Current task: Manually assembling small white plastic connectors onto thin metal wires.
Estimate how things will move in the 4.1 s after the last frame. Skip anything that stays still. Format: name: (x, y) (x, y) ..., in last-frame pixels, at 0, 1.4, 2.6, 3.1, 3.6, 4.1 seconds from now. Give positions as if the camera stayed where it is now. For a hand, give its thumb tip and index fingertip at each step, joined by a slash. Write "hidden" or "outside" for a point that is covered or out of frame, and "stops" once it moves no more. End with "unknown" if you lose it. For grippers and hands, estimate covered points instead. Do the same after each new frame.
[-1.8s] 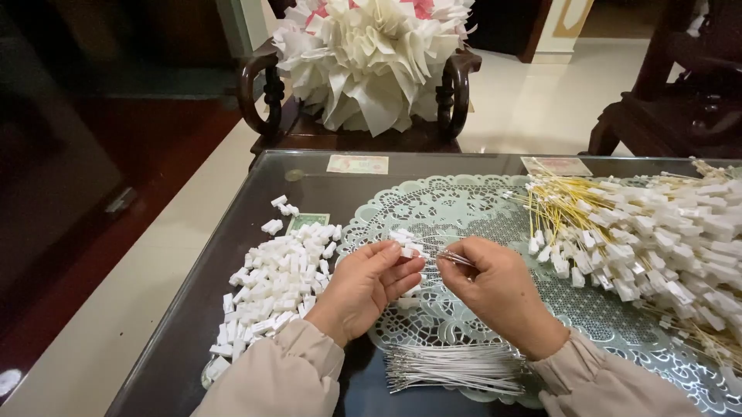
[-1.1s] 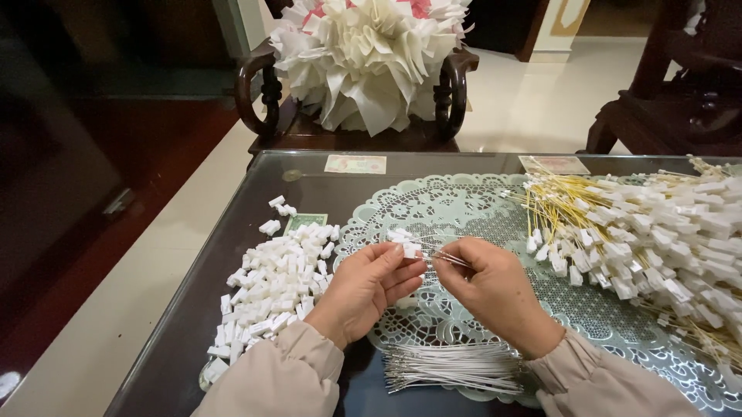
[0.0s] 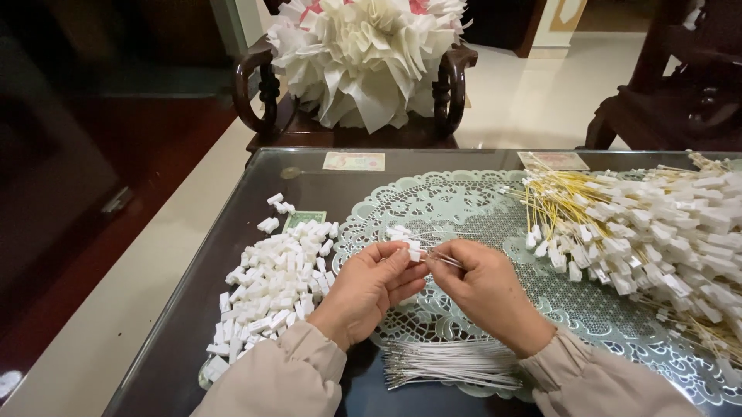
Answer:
small bunch of thin white wires: (446, 261) (455, 255) (459, 254) (459, 253) (457, 253) (451, 254)
white plastic connector: hidden (390, 267) (401, 244) (407, 243) (414, 247) (417, 250)
left hand: (408, 254)/(405, 249) (389, 276)/(376, 278) (395, 242)/(398, 229) (400, 242)/(403, 235) (407, 250)/(409, 238) (414, 253)/(414, 244)
right hand: (428, 264)/(425, 270) (430, 264)/(428, 276) (436, 254)/(439, 277) (439, 253)/(444, 276) (439, 253)/(449, 279) (436, 258)/(436, 277)

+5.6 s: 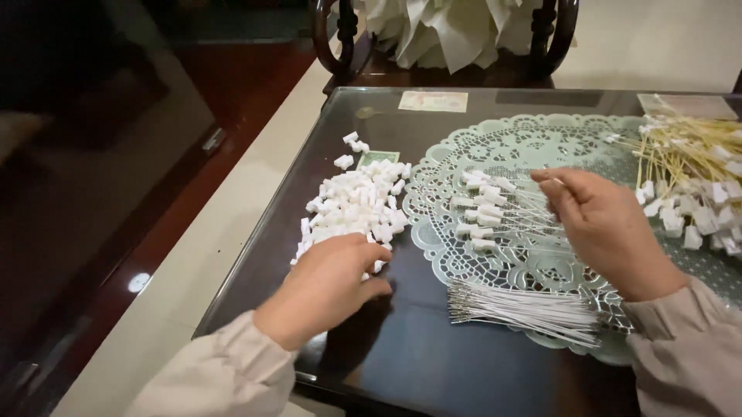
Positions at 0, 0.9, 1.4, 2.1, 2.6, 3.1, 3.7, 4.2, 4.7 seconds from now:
small bunch of thin white wires: (554, 181) (546, 201) (549, 201) (532, 202) (533, 203) (529, 207) (535, 189) (521, 207) (520, 196)
left hand: (387, 288)/(388, 264) (494, 199)/(506, 195) (484, 196)/(496, 196) (497, 197)/(504, 198) (496, 199)/(503, 199) (498, 197)/(503, 199) (399, 244)/(406, 225) (405, 246)/(403, 238) (477, 176)/(487, 173)
right hand: (549, 186)/(533, 176) (532, 204)/(520, 209) (534, 204)/(528, 217) (526, 208)/(519, 215) (524, 210)/(518, 215) (518, 211)/(510, 213) (531, 192)/(516, 201) (522, 214)/(519, 217) (521, 208)/(513, 207)

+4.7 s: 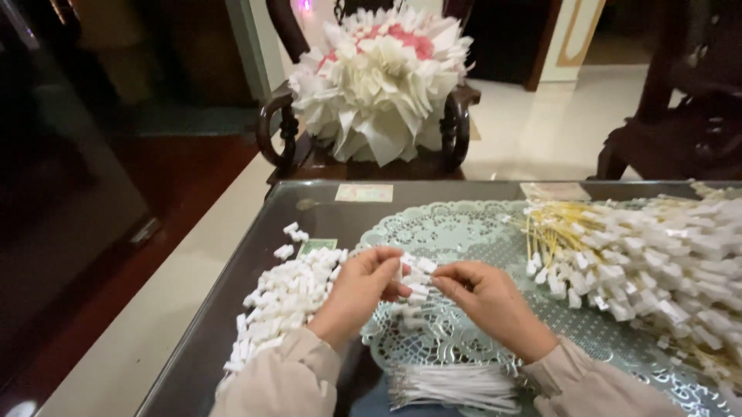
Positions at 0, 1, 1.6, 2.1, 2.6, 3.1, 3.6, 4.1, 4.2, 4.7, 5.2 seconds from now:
bunch of metal-tipped white wires: hidden hidden hidden hidden hidden (439, 373) (424, 348) (429, 322) (428, 311) (436, 290) (440, 282)
white plastic connector: (405, 270) (408, 274) (415, 278) (418, 285) (420, 285) hidden hidden hidden hidden hidden hidden
left hand: (397, 262)/(405, 257) (403, 272)/(415, 265) (408, 278)/(416, 267) (412, 283)/(424, 270) (412, 285)/(419, 270) (409, 283)/(413, 270) (409, 408)/(405, 390) (425, 384)/(416, 388) (428, 389)/(418, 392) (393, 270)/(392, 246) (398, 257)/(410, 266)
right hand: (435, 286)/(430, 285) (441, 277)/(448, 300) (445, 284)/(442, 291) (436, 289)/(435, 297) (431, 288)/(431, 292) (429, 387)/(445, 357) (431, 356)/(448, 357) (427, 331)/(442, 346) (427, 317)/(445, 334) (441, 295)/(442, 320) (444, 283)/(437, 307)

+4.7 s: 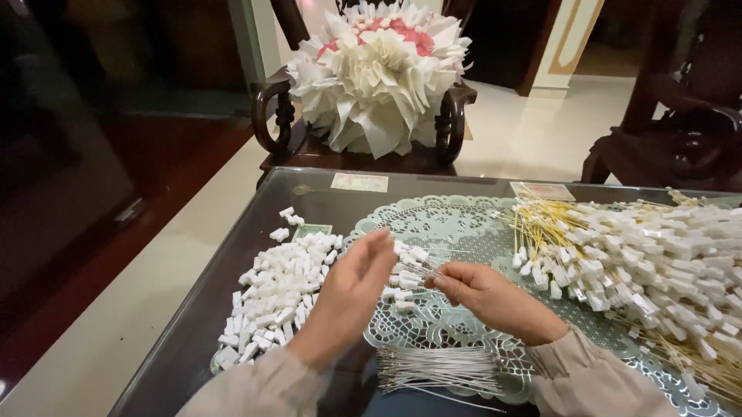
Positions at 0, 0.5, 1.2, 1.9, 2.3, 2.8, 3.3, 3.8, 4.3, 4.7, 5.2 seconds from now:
bunch of metal-tipped white wires: (429, 273) (433, 266) (442, 268) (449, 267) (447, 272) (449, 266) (450, 263) (460, 257) (456, 260) (455, 263) (451, 265)
left hand: (393, 248)/(390, 229) (395, 241)/(405, 250) (413, 270)/(413, 275) (413, 272)/(413, 274) (404, 282)/(405, 278) (336, 286)/(341, 279) (385, 259)/(386, 267) (405, 257)/(418, 256) (404, 258)/(421, 251) (408, 266)/(422, 255) (401, 257)/(405, 246)
right hand: (433, 278)/(433, 302) (437, 267)/(428, 290) (426, 274)/(427, 286) (426, 277)/(428, 282) (430, 288)/(432, 290) (427, 278)/(429, 289) (430, 273)/(444, 291) (438, 265)/(449, 283) (437, 266)/(458, 284) (441, 271)/(443, 278) (432, 275)/(433, 276)

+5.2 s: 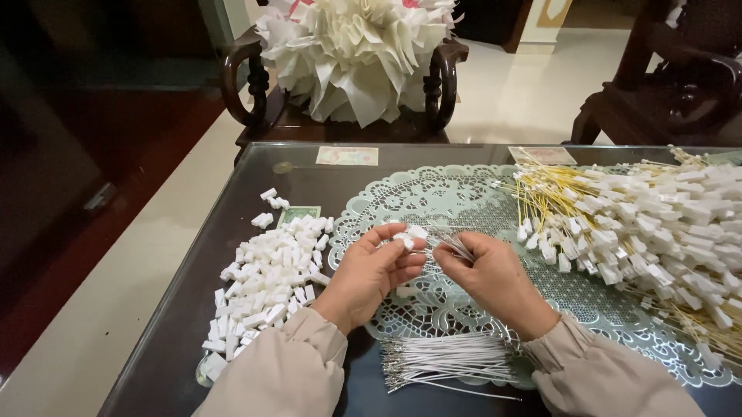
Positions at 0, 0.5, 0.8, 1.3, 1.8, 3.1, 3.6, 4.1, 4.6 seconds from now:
bunch of metal-tipped white wires: (457, 247) (462, 243) (456, 246) (451, 248) (487, 213) (471, 240) (468, 237) (465, 242) (460, 243)
white plastic connector: (405, 241) (409, 242) (416, 246) (420, 253) (413, 247) hidden hidden hidden hidden
left hand: (402, 242)/(404, 229) (404, 248)/(405, 236) (410, 254)/(411, 242) (411, 252)/(422, 248) (406, 252)/(415, 242) (320, 286)/(320, 286) (406, 238)/(418, 230) (413, 252)/(424, 241) (405, 250)/(418, 244)
right hand: (437, 259)/(437, 260) (441, 254)/(445, 257) (440, 258)/(439, 258) (441, 256)/(440, 258) (478, 216)/(462, 225) (452, 245)/(465, 266) (454, 252)/(448, 262) (456, 252)/(448, 252) (454, 254)/(446, 254)

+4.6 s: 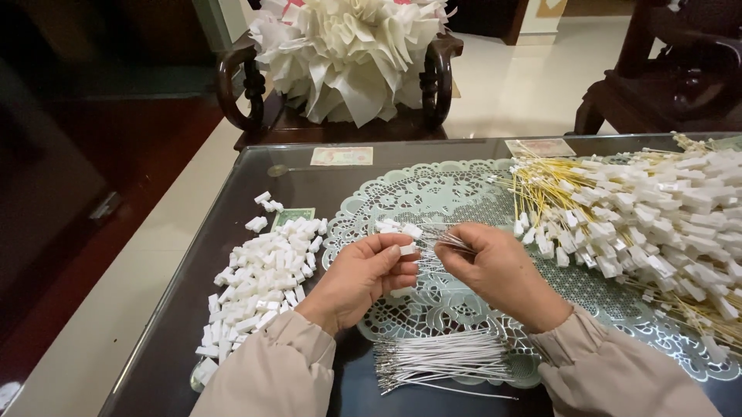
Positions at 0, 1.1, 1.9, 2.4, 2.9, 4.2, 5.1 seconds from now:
bunch of metal-tipped white wires: (451, 240) (443, 248) (489, 201) (472, 210) (440, 238) (450, 247) (456, 245)
left hand: (395, 249)/(409, 242) (402, 252)/(411, 247) (396, 255)/(400, 255) (324, 246)/(308, 247) (414, 247)/(414, 235) (411, 253)/(418, 252) (394, 254)/(409, 247)
right hand: (445, 251)/(438, 252) (436, 261)/(431, 258) (487, 209)/(475, 207) (468, 216)/(465, 236) (437, 246)/(435, 269) (435, 261)/(430, 262) (446, 258)/(440, 259)

